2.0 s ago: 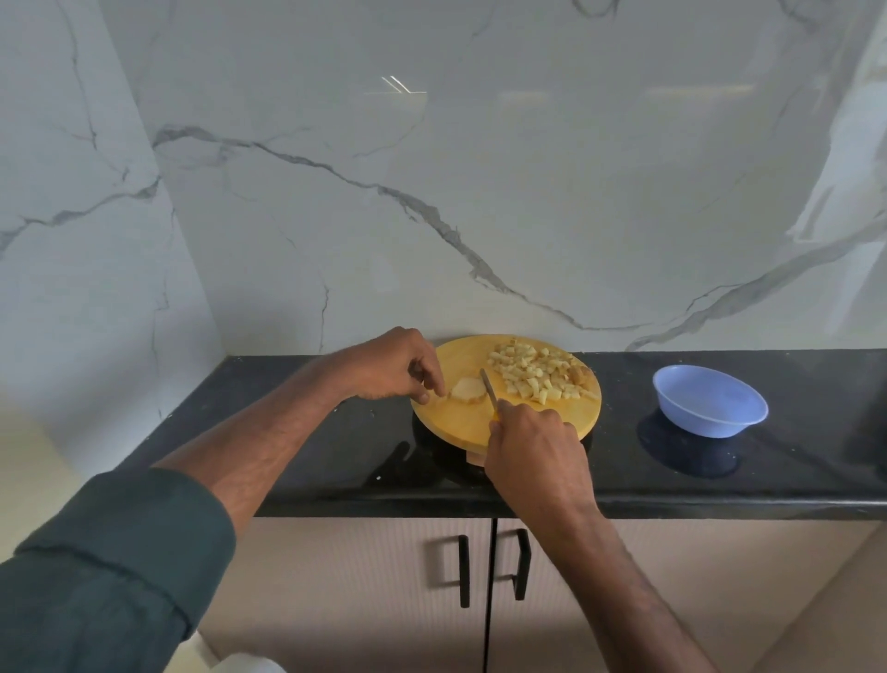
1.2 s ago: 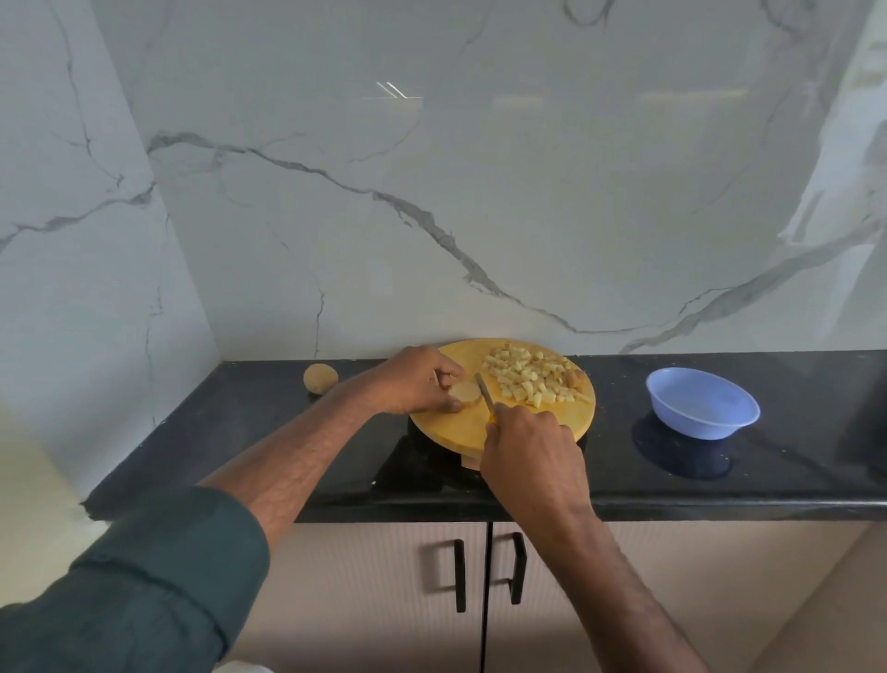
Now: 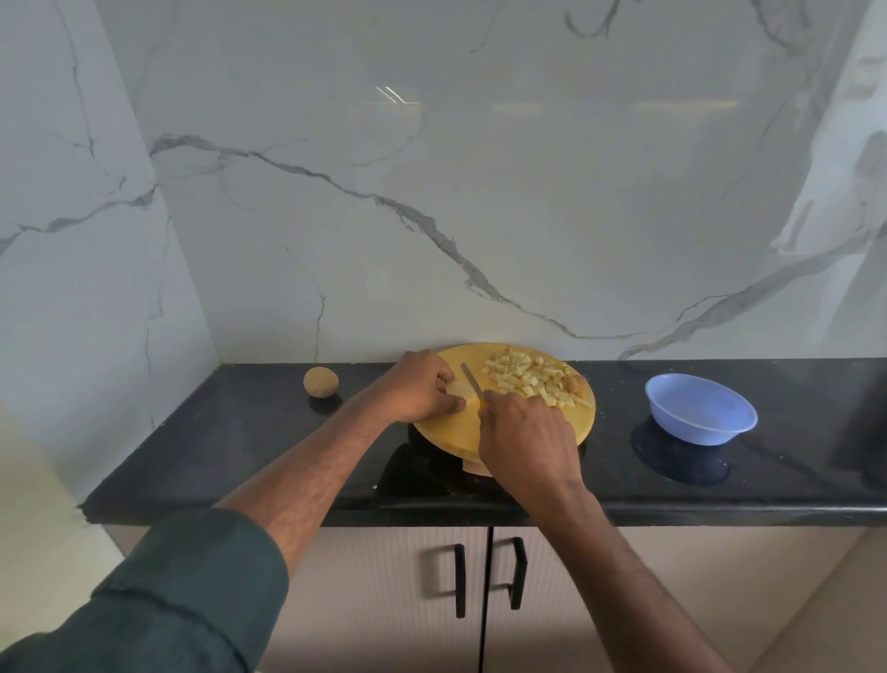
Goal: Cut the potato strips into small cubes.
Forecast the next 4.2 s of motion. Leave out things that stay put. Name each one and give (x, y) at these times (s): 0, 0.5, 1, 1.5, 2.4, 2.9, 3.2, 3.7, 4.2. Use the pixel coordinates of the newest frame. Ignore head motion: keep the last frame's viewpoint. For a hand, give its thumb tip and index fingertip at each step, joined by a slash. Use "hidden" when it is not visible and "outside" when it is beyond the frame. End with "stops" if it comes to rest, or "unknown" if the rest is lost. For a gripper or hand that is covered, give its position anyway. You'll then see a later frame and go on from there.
yellow-handled knife: (478, 391) (474, 392) (474, 396) (489, 396) (475, 405) (481, 412) (502, 406) (472, 392) (465, 392)
right hand: (484, 402)/(484, 403) (479, 397)/(479, 398) (484, 412)/(481, 408) (504, 409)/(496, 409) (489, 425)/(483, 427) (501, 429)/(485, 409) (522, 416)/(506, 394) (483, 403)/(477, 404) (473, 399)/(471, 406)

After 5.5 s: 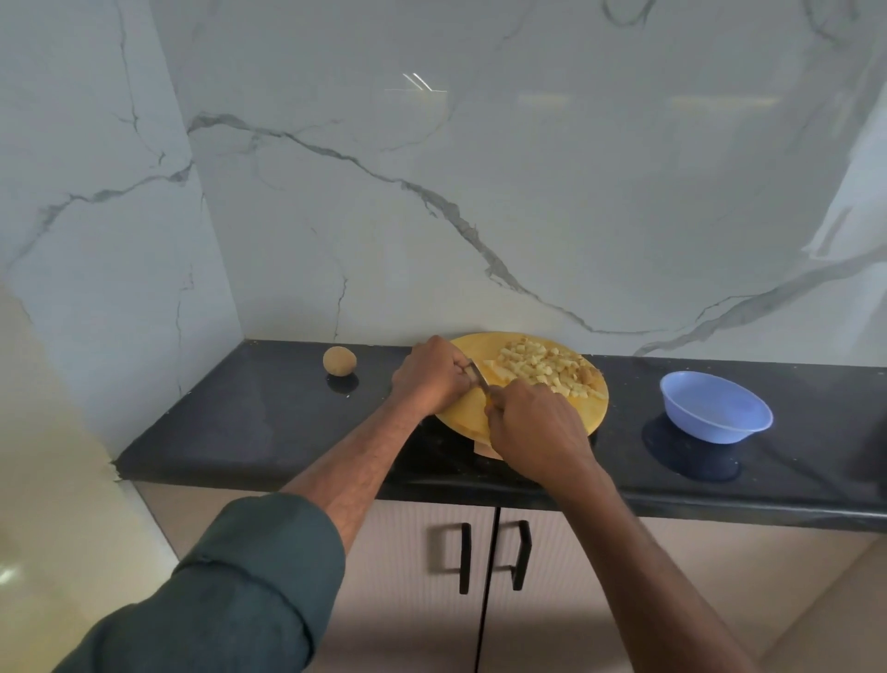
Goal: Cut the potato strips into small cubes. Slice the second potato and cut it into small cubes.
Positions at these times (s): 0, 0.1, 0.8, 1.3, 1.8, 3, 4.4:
yellow-handled knife: (484, 384) (491, 391) (532, 384) (522, 384) (506, 373) (522, 357) (525, 356)
round brown potato: (340, 361) (340, 361) (340, 361) (340, 361) (340, 361) (340, 361) (465, 357)
left hand: (474, 378)/(458, 390) (474, 375)/(461, 390) (466, 349)/(471, 340) (456, 347)/(468, 344) (457, 349)/(467, 347) (450, 339)/(455, 331) (469, 372)/(508, 343)
right hand: (491, 396)/(489, 397) (500, 403)/(494, 402) (551, 406)/(551, 410) (549, 390)/(549, 393) (533, 377)/(533, 381) (542, 361)/(543, 363) (552, 375)/(539, 363)

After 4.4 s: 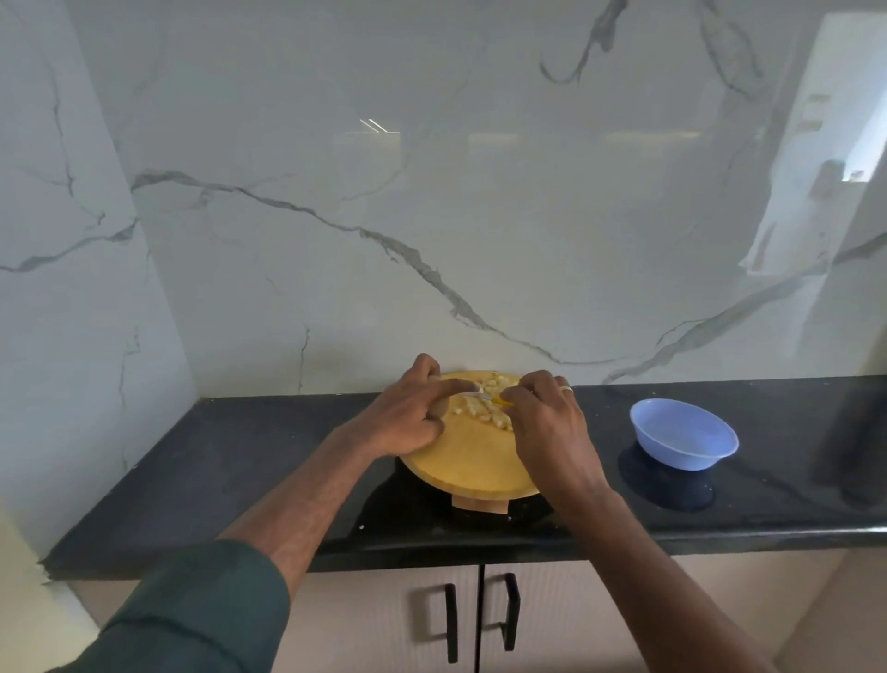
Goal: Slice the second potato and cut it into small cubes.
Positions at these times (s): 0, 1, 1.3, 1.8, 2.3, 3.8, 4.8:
yellow-handled knife: (496, 398) (488, 406) (479, 410) (478, 413) (477, 414) (465, 416) (454, 433)
round brown potato: (435, 405) (426, 408) (442, 409) (441, 409) (434, 413) (431, 421) (432, 424)
left hand: (441, 419)/(479, 386) (428, 427)/(432, 374) (453, 414)/(454, 393) (455, 414)/(453, 398) (451, 423)/(445, 403) (446, 426)/(437, 401) (448, 426)/(438, 400)
right hand: (525, 416)/(511, 404) (509, 416)/(506, 397) (498, 425)/(491, 402) (496, 432)/(486, 414) (493, 434)/(488, 409) (477, 432)/(472, 404) (464, 452)/(457, 438)

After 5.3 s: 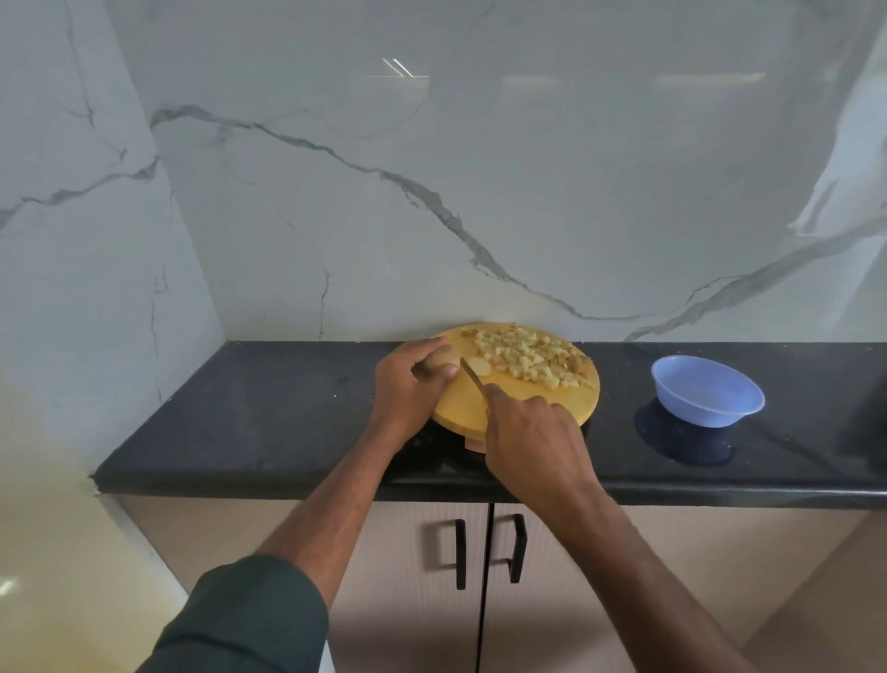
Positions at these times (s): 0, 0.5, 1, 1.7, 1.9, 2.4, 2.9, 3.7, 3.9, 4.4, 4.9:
yellow-handled knife: (481, 387) (517, 393) (485, 369) (486, 373) (493, 372) (481, 369) (475, 372) (494, 387) (499, 373) (476, 369) (476, 378)
left hand: (454, 366)/(447, 337) (452, 367)/(445, 337) (456, 371)/(449, 338) (456, 367)/(444, 340) (456, 371)/(446, 343) (463, 382)/(450, 356) (463, 381)/(453, 354) (449, 369)/(441, 340) (464, 374)/(450, 346) stops
right hand: (494, 409)/(485, 386) (532, 405)/(523, 407) (499, 377)/(491, 378) (504, 382)/(492, 374) (510, 386)/(498, 367) (495, 386)/(489, 356) (487, 394)/(480, 363) (510, 401)/(497, 371) (513, 388)/(502, 359) (491, 394)/(484, 359) (487, 406)/(480, 373)

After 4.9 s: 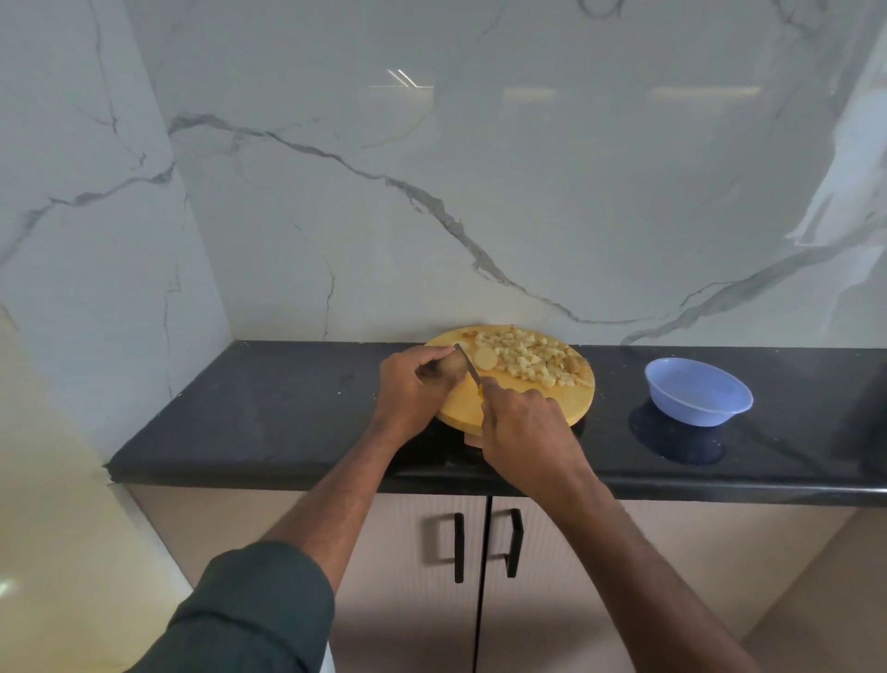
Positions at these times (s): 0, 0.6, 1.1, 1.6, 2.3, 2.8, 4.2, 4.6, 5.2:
yellow-handled knife: (475, 376) (476, 386) (497, 367) (503, 373) (519, 383) (515, 368) (483, 370) stops
round brown potato: (449, 365) (434, 353) (449, 364) (450, 363) (455, 362) (458, 369) stops
left hand: (459, 375)/(449, 347) (442, 365)/(436, 338) (463, 364)/(451, 349) (464, 370)/(455, 349) (466, 381)/(458, 351) (472, 380)/(459, 362) (473, 383)/(459, 358) (477, 379)/(464, 359) (472, 380)/(465, 352)
right hand: (485, 402)/(479, 372) (497, 412)/(485, 379) (513, 383)/(501, 362) (515, 386)/(504, 377) (535, 396)/(526, 406) (533, 383)/(521, 381) (499, 393)/(495, 360) stops

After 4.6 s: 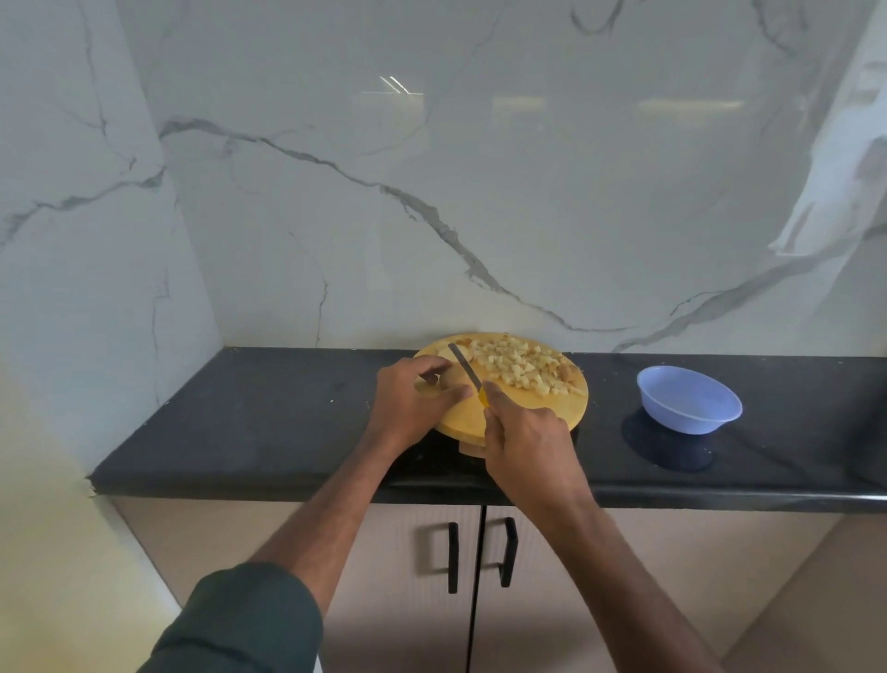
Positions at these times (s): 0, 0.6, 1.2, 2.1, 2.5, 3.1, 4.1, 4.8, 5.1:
yellow-handled knife: (477, 382) (475, 378) (474, 384) (496, 384) (487, 378) (485, 387) (473, 384) (475, 397) (477, 402)
left hand: (472, 387)/(458, 367) (467, 388)/(459, 360) (466, 387)/(457, 359) (454, 377)/(449, 351) (468, 388)/(451, 365) (468, 391)/(458, 363) (459, 386)/(460, 384) (461, 386)/(463, 380) (459, 380)/(454, 360)
right hand: (490, 405)/(486, 369) (489, 402)/(485, 368) (487, 410)/(483, 375) (514, 396)/(501, 372) (505, 397)/(495, 365) (502, 409)/(495, 373) (490, 416)/(483, 378) (493, 421)/(478, 400) (494, 422)/(481, 391)

